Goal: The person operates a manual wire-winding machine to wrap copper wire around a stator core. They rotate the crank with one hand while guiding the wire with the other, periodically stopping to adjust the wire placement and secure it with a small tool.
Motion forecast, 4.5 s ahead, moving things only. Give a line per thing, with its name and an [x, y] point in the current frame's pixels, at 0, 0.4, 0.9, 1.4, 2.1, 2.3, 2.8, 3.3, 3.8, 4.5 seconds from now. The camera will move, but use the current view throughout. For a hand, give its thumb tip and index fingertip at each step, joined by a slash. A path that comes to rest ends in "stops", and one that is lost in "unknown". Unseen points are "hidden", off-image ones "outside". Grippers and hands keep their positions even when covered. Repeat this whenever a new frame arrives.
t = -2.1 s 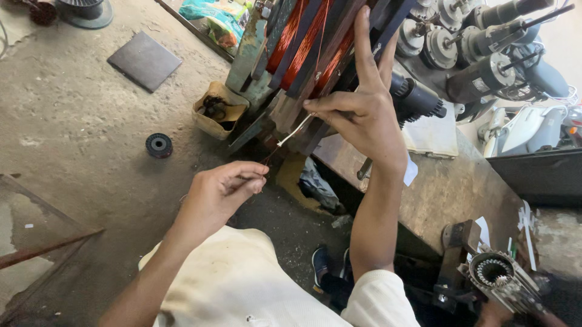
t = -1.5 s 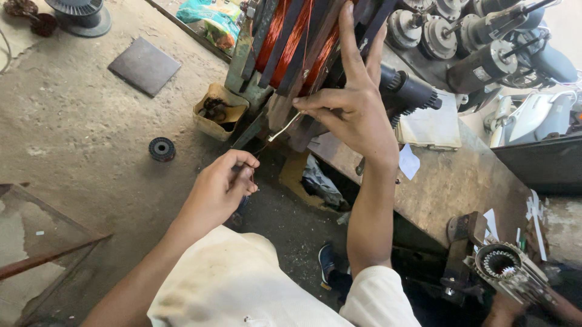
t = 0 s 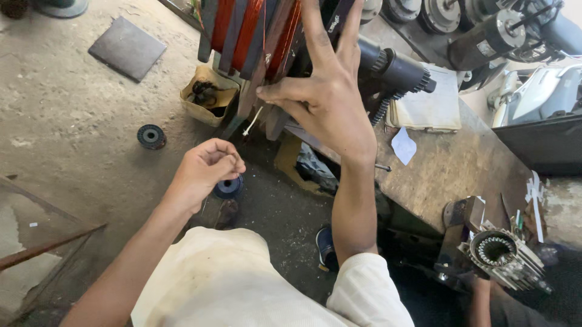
stepped coil winding former with copper coils: [271, 44] [272, 41] [275, 43] [284, 43] [275, 37] [265, 28] [284, 10] outside outside [298, 9]
thin white sleeve tube: [253, 121] [256, 120] [250, 132] [248, 131] [239, 132] [248, 132] [259, 127] [262, 134] [269, 134] [267, 137]
thin copper wire strand: [242, 145] [245, 151] [233, 163] [217, 161] [213, 156] [224, 155] [251, 153] [287, 68] [294, 81] [284, 94]
left hand: [235, 158]/[236, 156] [235, 174]/[235, 173] [233, 188]/[227, 175] [204, 190]/[207, 175] [186, 198]/[203, 166] [190, 194]/[212, 171] [233, 184]/[222, 170] [274, 45]/[304, 31] [278, 26]/[288, 32] [276, 19]/[298, 24]
right hand: [275, 100]/[269, 92] [276, 99]/[270, 89] [279, 105]/[273, 98] [279, 105]/[271, 94] [272, 101]/[267, 93] [274, 102]/[273, 98] [275, 101]/[273, 89] [279, 117]/[272, 103] [277, 152]/[279, 126] [257, 159]/[260, 153]

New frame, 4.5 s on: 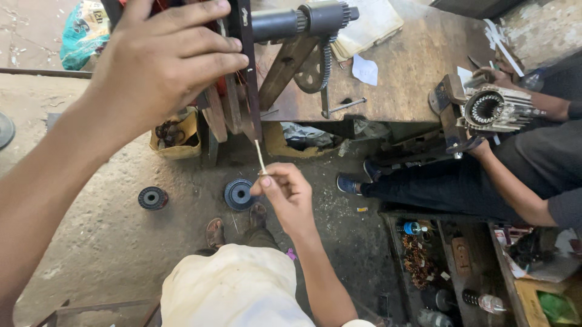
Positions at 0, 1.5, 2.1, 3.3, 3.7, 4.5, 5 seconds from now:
stepped coil winding former with copper coils: [218, 50] [219, 77] [223, 60] [227, 54] [219, 46] [256, 61] [232, 25]
thin white sleeve tube: [260, 157] [249, 164] hidden [255, 113] [254, 106] [255, 122] [261, 131]
thin copper wire strand: [249, 114] [238, 142] hidden hidden [249, 144] [268, 153] [278, 158]
left hand: [205, 69]/[227, 62] [185, 17]/[204, 36] outside/[212, 19] outside outside [250, 59]/[233, 21] [255, 107]/[248, 82]
right hand: [265, 179]/[264, 173] [265, 199]/[265, 170] [244, 162]/[233, 155] [262, 135]/[260, 119] [263, 135]/[267, 114] [277, 149]/[266, 123] [285, 171]/[277, 150]

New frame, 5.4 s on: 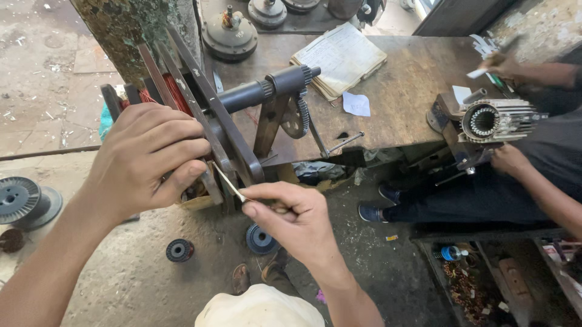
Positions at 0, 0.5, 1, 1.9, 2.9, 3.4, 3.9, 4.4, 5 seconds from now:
stepped coil winding former with copper coils: [186, 111] [200, 118] [180, 119] [193, 125] [196, 122] [209, 132] [219, 123] [209, 119] [207, 138]
thin white sleeve tube: [228, 182] [233, 152] [227, 146] [238, 165] [252, 184] [241, 187] [234, 175] [235, 170] [246, 184]
thin copper wire strand: [250, 201] hidden hidden [263, 192] [269, 209] [255, 208] [243, 189] [248, 188] [261, 205]
left hand: [208, 165]/[200, 149] [195, 137]/[197, 129] [207, 141]/[209, 126] [205, 148]/[218, 136] [213, 199]/[204, 126] [213, 190]/[200, 114] [216, 175]/[195, 92] [212, 169]/[182, 87] [256, 207]/[258, 194]
right hand: [250, 210]/[245, 193] [255, 167]/[252, 155] [247, 158]/[246, 145] [285, 200]/[279, 193] [277, 215]/[275, 210] [261, 215]/[258, 209] [248, 197]/[247, 190] [256, 197]/[255, 190] [270, 214]/[271, 206]

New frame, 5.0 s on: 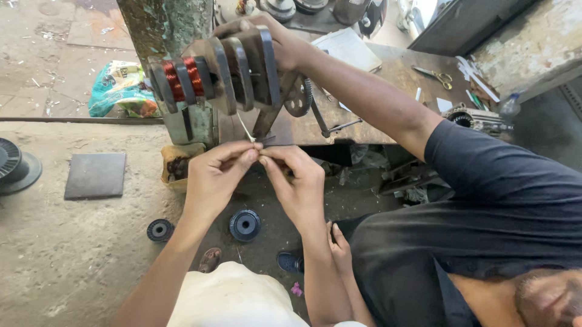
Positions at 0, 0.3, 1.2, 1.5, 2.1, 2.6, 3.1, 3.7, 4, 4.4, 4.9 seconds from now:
stepped coil winding former with copper coils: [218, 77] [218, 77] [207, 85] [209, 87] [208, 91] [209, 94] [204, 88] [213, 102] [218, 94] stops
thin white sleeve tube: [246, 128] [243, 128] [247, 160] [248, 156] [245, 169] [247, 174] [250, 172] [247, 168] [245, 167] [243, 164] [254, 157]
thin copper wire strand: [257, 150] [254, 151] [252, 176] hidden hidden hidden hidden hidden hidden [255, 170] [256, 176]
left hand: [252, 152]/[255, 142] [247, 157]/[236, 142] [239, 165]/[248, 130] [223, 167]/[243, 142] [231, 177]/[241, 162] [233, 180]/[240, 167] [238, 178]/[242, 168] [234, 191]/[246, 181] [246, 178]/[253, 161] [237, 172]/[233, 165] [244, 188]/[241, 173]
right hand: [265, 158]/[267, 150] [264, 161]/[265, 156] [254, 154]/[251, 148] [253, 162]/[249, 150] [256, 180]/[256, 172] [253, 183]/[251, 173] [250, 185]/[264, 159] [234, 176]/[246, 154] [240, 157]/[239, 138] [239, 149]/[234, 142] [247, 137]/[240, 135]

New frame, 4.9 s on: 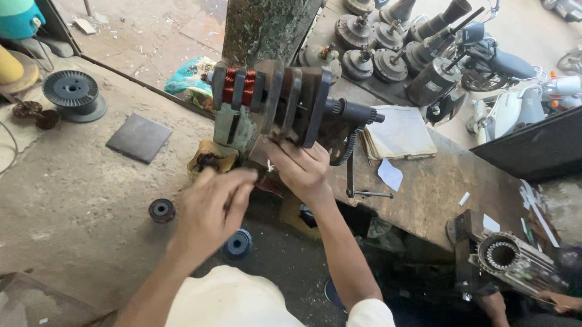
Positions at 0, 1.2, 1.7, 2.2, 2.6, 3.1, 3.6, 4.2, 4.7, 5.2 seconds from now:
stepped coil winding former with copper coils: [271, 98] [261, 91] [252, 89] [258, 97] [243, 86] stops
thin white sleeve tube: [270, 166] [312, 246] hidden hidden hidden hidden hidden hidden hidden hidden
thin copper wire strand: [264, 184] [264, 167] [256, 172] [242, 176] [225, 208] [226, 169] [229, 164] [234, 167] [225, 166] [225, 156]
left hand: [247, 188]/[250, 173] [259, 140]/[261, 139] [244, 149]/[251, 150] [249, 158]/[258, 155] [235, 187]/[228, 161] [253, 288]/[236, 282] [238, 303]/[227, 291] [226, 316]/[227, 303] [213, 280]/[216, 273] [221, 272]/[213, 272]
right hand: [273, 147]/[268, 141] [306, 220]/[303, 216] [321, 159]/[327, 161] [255, 168]/[258, 161] [254, 167]/[259, 162] [260, 168]/[260, 165] [250, 169]/[254, 164] [262, 169]/[263, 169] [251, 174]/[255, 170] [254, 172]/[252, 168]

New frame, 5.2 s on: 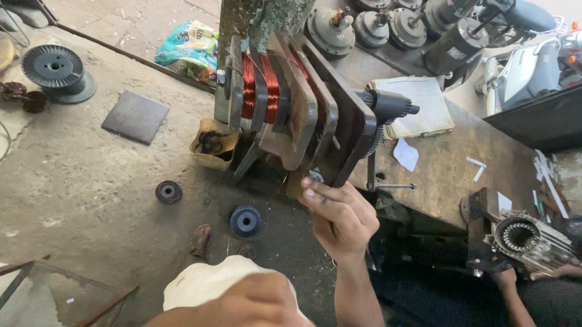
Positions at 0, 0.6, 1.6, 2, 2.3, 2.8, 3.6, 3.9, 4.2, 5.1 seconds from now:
stepped coil winding former with copper coils: [298, 102] [298, 102] [298, 102] [298, 102] [298, 102] [305, 94] [324, 87] [321, 78] [316, 71] [296, 64]
thin copper wire strand: [284, 184] [286, 189] [286, 185] [285, 184] [291, 186] [301, 187] [301, 177] [307, 174] [307, 173] [303, 179]
left hand: [306, 325]/[297, 325] [273, 193]/[268, 186] [271, 184]/[269, 178] [262, 202]/[260, 197] [271, 204]/[266, 201] [288, 142]/[284, 139] [297, 116]/[306, 98] [306, 111]/[313, 93] [302, 113]/[309, 100] [296, 119]/[297, 107]
right hand: [308, 193]/[311, 193] [294, 197]/[303, 195] [293, 199]/[302, 196] [293, 198]/[305, 197] [295, 198]/[304, 195] [299, 210]/[312, 209] [300, 197]/[309, 196] [299, 195]/[313, 193] [301, 195]/[316, 191] [294, 223]/[314, 214]

